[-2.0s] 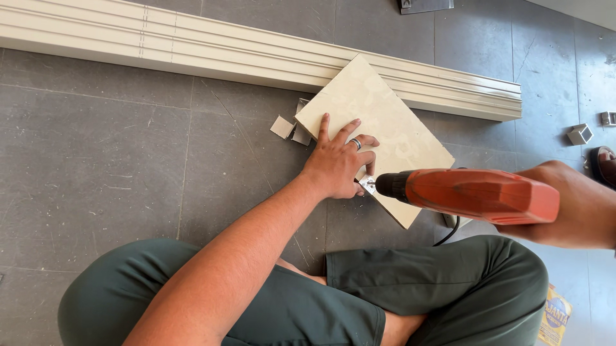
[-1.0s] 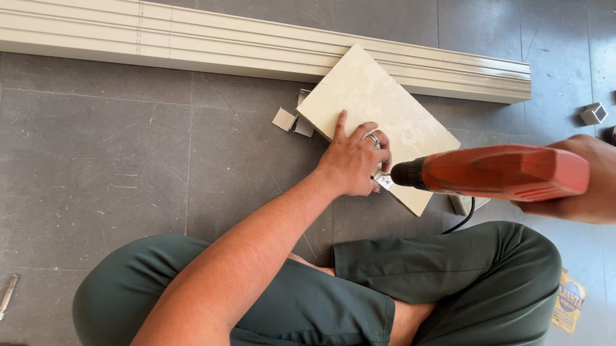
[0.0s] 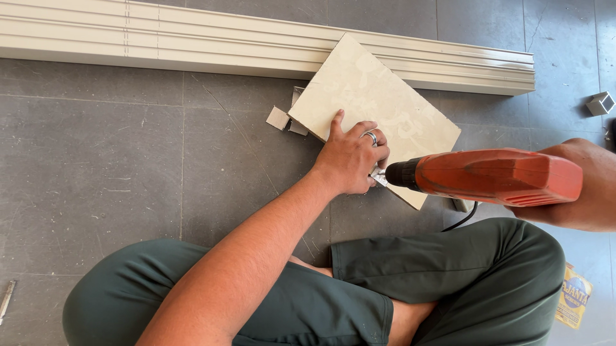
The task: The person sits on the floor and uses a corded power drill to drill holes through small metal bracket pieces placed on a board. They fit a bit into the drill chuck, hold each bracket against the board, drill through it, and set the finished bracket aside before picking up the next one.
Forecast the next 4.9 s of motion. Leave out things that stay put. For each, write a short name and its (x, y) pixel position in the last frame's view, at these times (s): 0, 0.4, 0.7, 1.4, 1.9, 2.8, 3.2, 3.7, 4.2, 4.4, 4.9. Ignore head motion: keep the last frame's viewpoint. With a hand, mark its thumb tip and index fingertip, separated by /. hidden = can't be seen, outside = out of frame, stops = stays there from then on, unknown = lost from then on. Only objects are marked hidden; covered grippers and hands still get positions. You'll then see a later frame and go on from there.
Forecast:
orange corded power drill: (486, 176) (479, 174) (477, 167) (488, 180) (490, 181) (488, 181) (489, 182) (491, 185) stops
right hand: (514, 212)/(501, 186) (515, 211)/(498, 184) (512, 205)/(485, 173) (524, 191)/(499, 172) (517, 178)/(507, 165) (513, 181)/(504, 160) (505, 174)/(507, 158) (501, 172)/(508, 157) (508, 169)/(512, 157) (505, 167)/(504, 157) (505, 162)/(496, 153)

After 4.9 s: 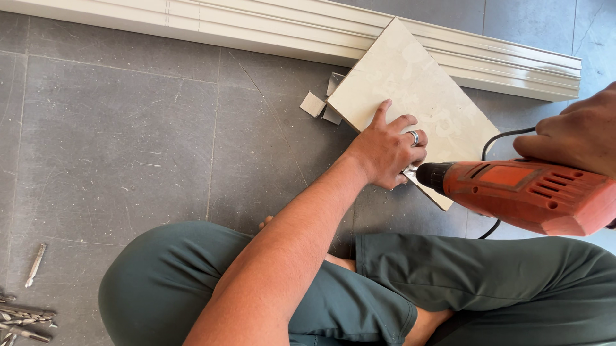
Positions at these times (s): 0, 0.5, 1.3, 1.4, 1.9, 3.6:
orange corded power drill: (518, 193) (518, 194) (517, 195) (517, 194) (519, 192) (564, 270)
left hand: (402, 179)/(412, 161) (402, 179)/(412, 162) (399, 181)/(407, 165) (399, 179)/(406, 164) (399, 178)/(407, 162) (420, 192)/(422, 169)
right hand: (539, 169)/(529, 159) (545, 166)/(532, 156) (564, 184)/(549, 160) (564, 182)/(551, 161) (562, 171)/(553, 156) (556, 298)/(589, 267)

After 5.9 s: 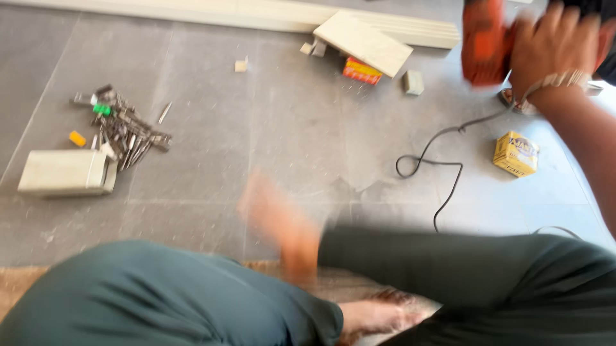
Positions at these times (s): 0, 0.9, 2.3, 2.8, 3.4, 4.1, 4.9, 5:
orange corded power drill: (484, 40) (462, 189) (462, 189) (462, 189) (462, 189) (462, 189) (453, 192) (455, 194)
cream rectangular board: (363, 43) (363, 43) (363, 43) (359, 47) outside outside stops
small metal angle bracket: hidden hidden (292, 153) (292, 153) (297, 148) (297, 189) (297, 248) (302, 255)
small metal angle bracket: hidden hidden (282, 145) (287, 157) stops
left hand: (89, 314)/(76, 322) (281, 130)/(267, 114) (287, 128)/(270, 107) (274, 103)/(263, 104) outside (201, 223)/(181, 200) (301, 256)/(299, 243) (304, 263)/(304, 250)
right hand: (516, 59)/(525, 45) (383, 131)/(381, 112) (352, 83)/(372, 77) (356, 89)/(357, 87) (294, 163)/(287, 152) (311, 248)/(309, 242) (457, 214)/(464, 192) (456, 213)/(464, 188)

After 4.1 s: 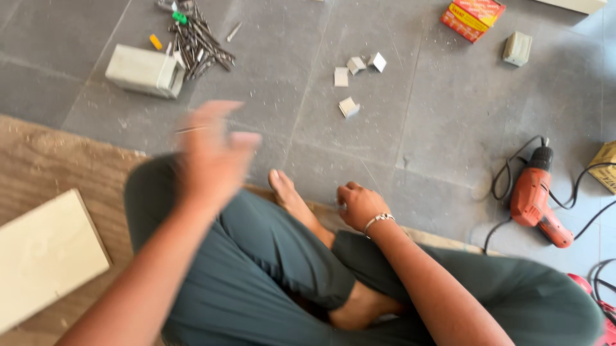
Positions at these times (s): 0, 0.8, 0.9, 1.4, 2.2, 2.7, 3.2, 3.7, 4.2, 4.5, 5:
orange corded power drill: (531, 194) (523, 194) (525, 196) (490, 183) (440, 152) stops
cream rectangular board: (38, 259) (38, 259) (38, 259) (38, 259) (35, 270) (176, 178) (263, 168) (284, 226) (290, 233) (294, 239) (294, 239)
small metal angle bracket: (346, 144) (330, 202) (332, 209) (336, 206) (200, 202) (109, 200) (105, 143) (284, 143) (319, 198) (312, 203) (318, 206)
left hand: (243, 147)/(230, 119) (331, 209)/(332, 197) (333, 217)/(335, 205) (331, 201)/(340, 195) outside (111, 191)/(117, 178) (95, 129)/(103, 108) (271, 135)/(282, 132) (309, 190)/(316, 186) (307, 205)/(309, 196) (316, 213)/(317, 201)
right hand: (343, 205)/(342, 199) (518, 219)/(538, 197) (517, 217)/(539, 193) (503, 205)/(509, 182) (310, 155)/(301, 130) (284, 177)/(292, 159) (312, 181)/(316, 175) (335, 219)/(348, 190) (341, 238)/(343, 198) (351, 201)/(354, 181) (353, 108)/(364, 88)

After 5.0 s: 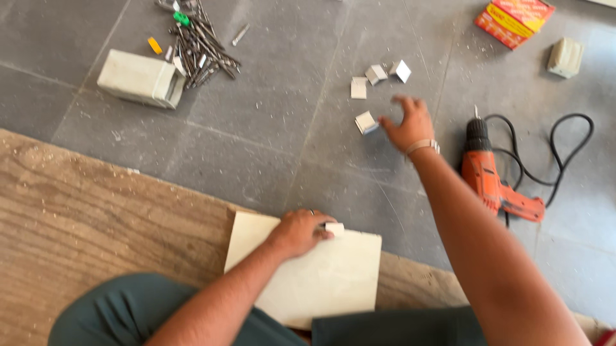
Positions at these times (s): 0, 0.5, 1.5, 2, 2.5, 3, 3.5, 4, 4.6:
orange corded power drill: (481, 176) (481, 176) (481, 176) (481, 176) (471, 177) (440, 306) (419, 309) (404, 304) (401, 305)
small metal angle bracket: (334, 229) (339, 236) (352, 230) (351, 237) (350, 240) (357, 241) (359, 242) (365, 247) (366, 249)
small metal angle bracket: (359, 87) (320, 123) (301, 149) stops
small metal angle bracket: (400, 71) (360, 110) (341, 193) stops
left hand: (333, 239)/(334, 224) (335, 243)/(337, 231) (350, 236)/(349, 221) (347, 244)/(348, 229) (347, 247)/(345, 234) (354, 249)/(352, 236) (354, 250)/(356, 237) (357, 256)/(363, 240) (356, 256)/(364, 241)
right hand: (377, 121)/(391, 98) (335, 137)/(335, 115) (370, 237)/(366, 225) (481, 193)/(494, 163) (485, 201)/(491, 174) (475, 330)/(464, 284) (450, 333)/(445, 297) (448, 328)/(459, 298) (447, 314)/(458, 291)

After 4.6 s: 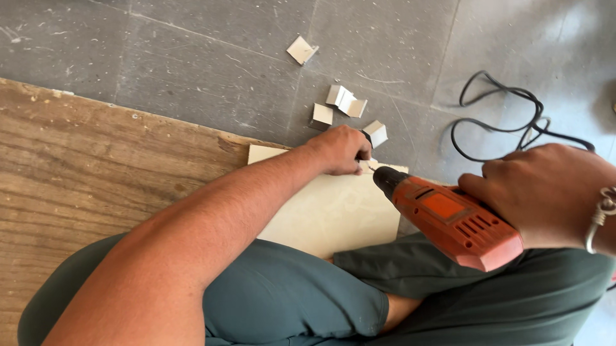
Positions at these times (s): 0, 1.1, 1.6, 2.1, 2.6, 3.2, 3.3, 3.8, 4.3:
right hand: (474, 219)/(482, 197) (481, 205)/(483, 186) (479, 204)/(485, 186) (479, 201)/(482, 184) (477, 200)/(482, 183) (478, 199)/(479, 180) (479, 200)/(480, 182) (483, 196)/(483, 181) (483, 195)/(479, 178)

